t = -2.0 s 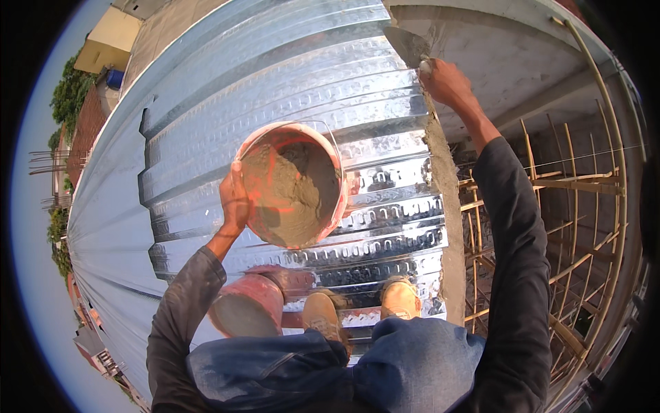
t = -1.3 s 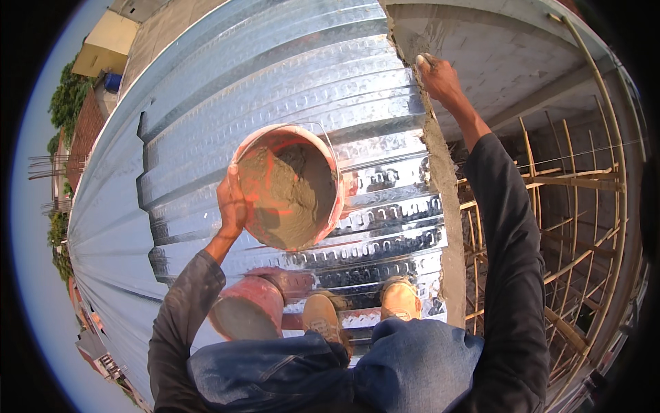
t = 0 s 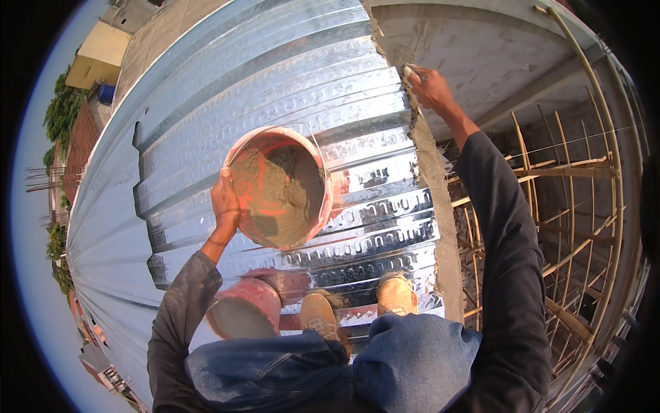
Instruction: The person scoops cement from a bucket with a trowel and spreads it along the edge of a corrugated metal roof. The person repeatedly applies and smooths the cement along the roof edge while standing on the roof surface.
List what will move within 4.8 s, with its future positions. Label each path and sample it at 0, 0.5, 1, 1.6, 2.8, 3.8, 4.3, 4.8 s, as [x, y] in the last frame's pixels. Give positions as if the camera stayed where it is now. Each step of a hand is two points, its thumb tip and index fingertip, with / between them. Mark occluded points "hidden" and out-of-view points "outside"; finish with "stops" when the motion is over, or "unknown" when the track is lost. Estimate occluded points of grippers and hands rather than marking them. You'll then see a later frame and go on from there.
orange cement bucket with wire handle: [277, 188] [277, 187] [286, 187] [317, 191] [292, 184] [286, 188] stops
metal trowel with wooden handle: [402, 60] [404, 58] [416, 41] [332, 204] [405, 50] [400, 52] [402, 48] [404, 50]
left hand: [225, 169]/[237, 166] [225, 169]/[236, 163] [227, 167]/[244, 155] [275, 159]/[286, 142] [234, 166]/[252, 157] [230, 170]/[244, 163] stops
right hand: [411, 69]/[413, 62] [411, 72]/[412, 65] [419, 90]/[426, 74] [368, 222]/[372, 214] [401, 73]/[413, 74] [404, 70]/[411, 72] [405, 62]/[411, 64] [407, 63]/[413, 71]

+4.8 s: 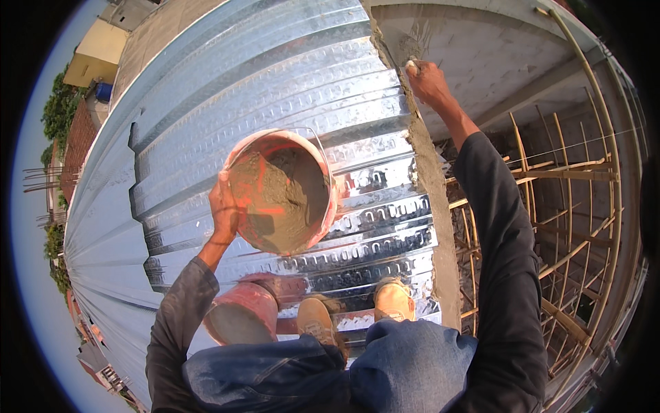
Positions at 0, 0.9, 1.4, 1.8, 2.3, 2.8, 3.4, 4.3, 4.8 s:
metal trowel with wooden handle: [404, 52] [398, 55] [403, 50] [393, 46] [395, 51] [366, 20] [396, 10] [417, 86] [436, 142]
right hand: [407, 65]/[413, 73] [402, 68]/[409, 74] [402, 70]/[410, 72] [400, 71]/[406, 67] [406, 74]/[409, 71] [375, 48]/[373, 35] [394, 36]/[400, 32] [434, 90]/[435, 103] [459, 152]/[455, 156]

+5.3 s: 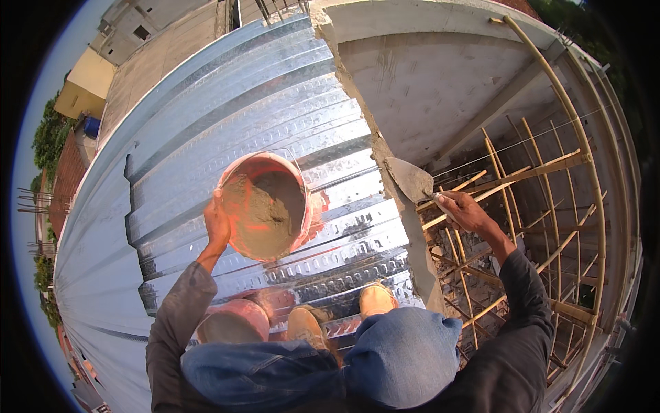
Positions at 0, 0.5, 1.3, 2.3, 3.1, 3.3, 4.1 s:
orange cement bucket with wire handle: [263, 206] [275, 204] [263, 212] [286, 206] [306, 206] [287, 204] [253, 204]
metal trowel with wooden handle: [416, 184] [381, 79] [372, 100] [385, 146] [310, 239] [309, 248] [394, 136]
left hand: [216, 189]/[227, 188] [227, 185]/[237, 184] [214, 196]/[228, 195] [236, 185]/[248, 174] [270, 177]/[273, 165] [237, 182]/[249, 175] [215, 188]/[221, 187]
right hand: [439, 197]/[437, 197] [385, 87]/[390, 97] [388, 98]/[396, 109] [402, 208]/[409, 183] [333, 255]/[335, 253] [336, 263]/[332, 272] [388, 163]/[396, 159]

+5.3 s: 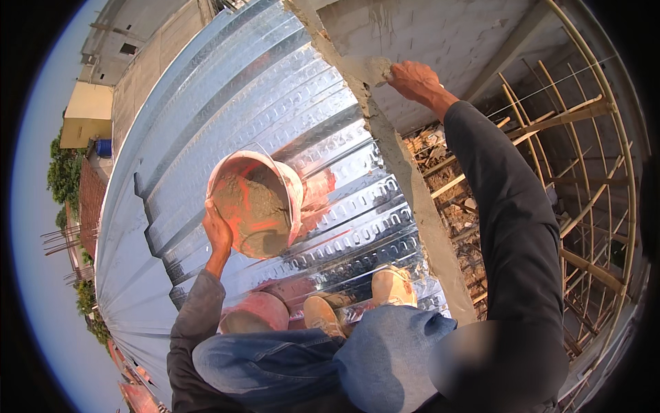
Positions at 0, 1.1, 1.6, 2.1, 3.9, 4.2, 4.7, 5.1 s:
metal trowel with wooden handle: [373, 71] [401, 128] [399, 143] [394, 113] [398, 133] [417, 157] [392, 103] [353, 58]
right hand: [386, 77]/[398, 77] [418, 153]/[432, 151] [414, 160]/[427, 159] [431, 125]/[428, 115] [413, 137]/[427, 139] [439, 162]/[454, 163] [404, 98]/[413, 114] [359, 66]/[376, 79]

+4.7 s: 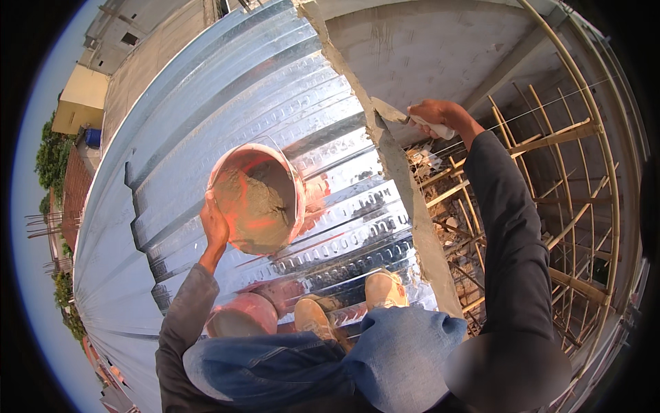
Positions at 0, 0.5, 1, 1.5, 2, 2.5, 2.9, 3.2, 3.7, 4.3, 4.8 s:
orange cement bucket with wire handle: [256, 199] [259, 200] [258, 206] [257, 206] [257, 205] [260, 203] [259, 203] [248, 210] [247, 202] [243, 202] [254, 199]
metal trowel with wooden handle: [396, 115] [364, 68] [352, 60] [346, 33] [347, 42] [360, 46] [369, 73] [363, 82] [371, 98] [381, 98] [377, 104]
right hand: [408, 110]/[414, 126] [369, 77]/[383, 91] [357, 67]/[367, 70] [340, 56]/[347, 52] [344, 64]/[352, 59] [356, 66]/[362, 64] [375, 85]/[378, 80] [370, 98]/[375, 92] [374, 116]/[377, 108] [374, 123]/[377, 116] [387, 111]/[386, 118]

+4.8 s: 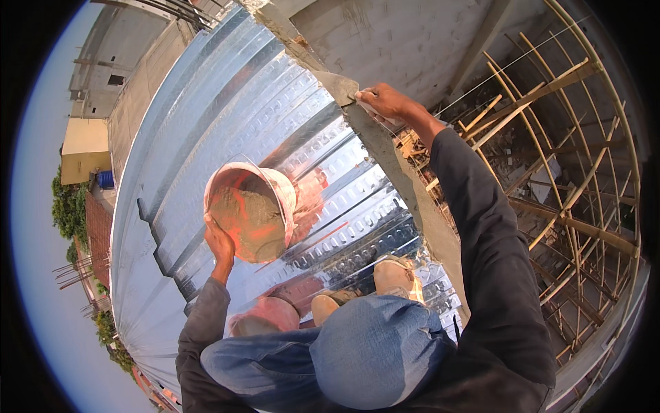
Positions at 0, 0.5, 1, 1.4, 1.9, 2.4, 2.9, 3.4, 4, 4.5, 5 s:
orange cement bucket with wire handle: [250, 212] [256, 205] [263, 206] [270, 207] [275, 211] [257, 207] [253, 215] [253, 220] [257, 219] [259, 211] [258, 212]
metal trowel with wooden handle: [343, 90] [399, 144] [353, 78] [309, 191] [301, 220] [289, 232] [321, 51] [293, 40] [318, 72] [352, 87] [301, 61]
left hand: [205, 218]/[216, 210] [207, 211]/[220, 200] [221, 211]/[222, 197] [230, 193]/[235, 171] [240, 195]/[247, 178] [208, 218]/[219, 205] [209, 223]/[217, 213] [209, 228]/[220, 219] [214, 223]/[225, 211] stops
right hand: [354, 95]/[358, 102] [425, 154]/[430, 151] [364, 105]/[378, 98] [352, 208]/[360, 191] [331, 233]/[336, 216] [323, 245]/[343, 257] [332, 89]/[344, 78] [301, 52]/[315, 60] [344, 65]/[355, 68] [372, 91]/[386, 95] [333, 73]/[330, 58]

